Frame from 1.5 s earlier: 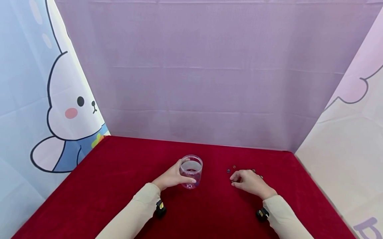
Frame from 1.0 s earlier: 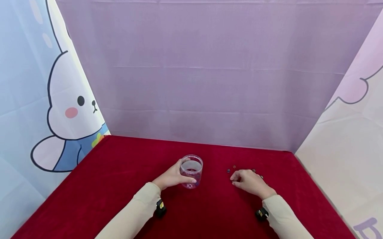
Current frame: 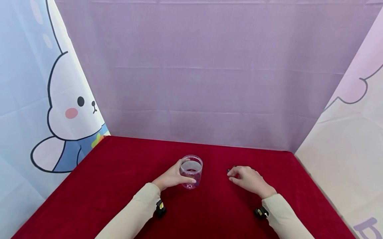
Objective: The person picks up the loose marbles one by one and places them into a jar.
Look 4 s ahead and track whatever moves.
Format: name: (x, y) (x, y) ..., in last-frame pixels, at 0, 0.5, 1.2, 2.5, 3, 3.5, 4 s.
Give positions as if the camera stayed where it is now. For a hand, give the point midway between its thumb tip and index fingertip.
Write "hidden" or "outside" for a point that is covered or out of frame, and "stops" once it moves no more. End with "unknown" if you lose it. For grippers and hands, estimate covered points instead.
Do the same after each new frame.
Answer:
dark reddish glass marble: (229, 177) (226, 173) (222, 169) (204, 163) (197, 163) (194, 164) hidden
right hand: (229, 179) (225, 175) (221, 171) (203, 165) (196, 165) stops

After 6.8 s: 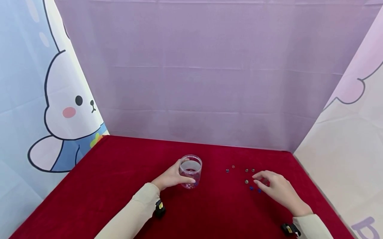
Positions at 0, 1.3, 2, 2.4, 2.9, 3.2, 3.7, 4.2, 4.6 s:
blue glass marble: (259, 191) (259, 190) (259, 190) (258, 187) (258, 183) (257, 180) (255, 177) (252, 174) (246, 172)
right hand: (254, 182) (257, 193) (258, 193) (257, 189) (257, 185) (256, 183) (254, 180) (251, 178) (244, 175)

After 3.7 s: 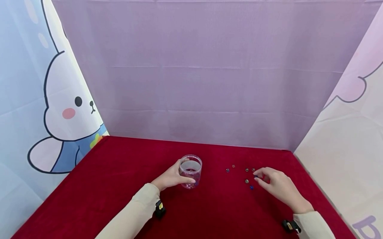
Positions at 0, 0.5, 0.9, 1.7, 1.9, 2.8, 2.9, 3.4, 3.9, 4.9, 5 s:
blue glass marble: (256, 177) (252, 174) (246, 171) (228, 167) (223, 166) (204, 162) (202, 162) (198, 162) hidden hidden hidden
right hand: (255, 179) (251, 177) (245, 174) (227, 170) (222, 168) (202, 164) (200, 164) (197, 165) (200, 165) (217, 170) (220, 170)

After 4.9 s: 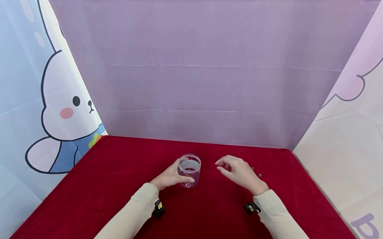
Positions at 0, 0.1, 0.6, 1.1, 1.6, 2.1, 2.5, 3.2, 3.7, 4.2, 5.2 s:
blue glass marble: (251, 187) (251, 187) (251, 187) (251, 187) (251, 187) (251, 187) (250, 187) (249, 186) (248, 185) (246, 181) (238, 172)
right hand: (217, 168) (219, 169) (233, 172) (243, 176) (247, 180) (249, 185) (249, 189) (248, 189) (247, 187) (245, 184) (237, 175)

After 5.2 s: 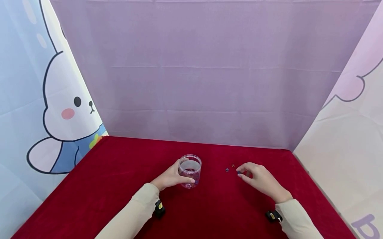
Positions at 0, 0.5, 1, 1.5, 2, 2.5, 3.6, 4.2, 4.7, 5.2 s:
blue glass marble: (238, 173) (229, 168) (220, 166) (208, 164) (200, 162) (197, 162) hidden hidden hidden hidden
right hand: (237, 175) (228, 171) (218, 169) (206, 166) (199, 164) (196, 164) (199, 162) (210, 163) (226, 165) (238, 168)

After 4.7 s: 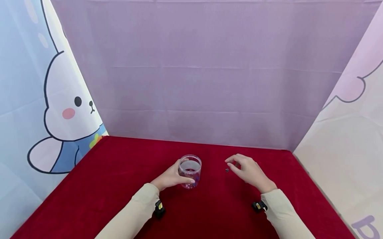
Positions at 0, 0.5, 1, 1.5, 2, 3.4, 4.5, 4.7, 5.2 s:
green glass marble: hidden (246, 181) (246, 181) (246, 181) (246, 181) (246, 179) (242, 171) (241, 170) (235, 169)
right hand: (226, 165) (238, 169) (243, 174) (244, 178) (245, 183) (246, 180) (242, 173) (240, 173) (233, 171)

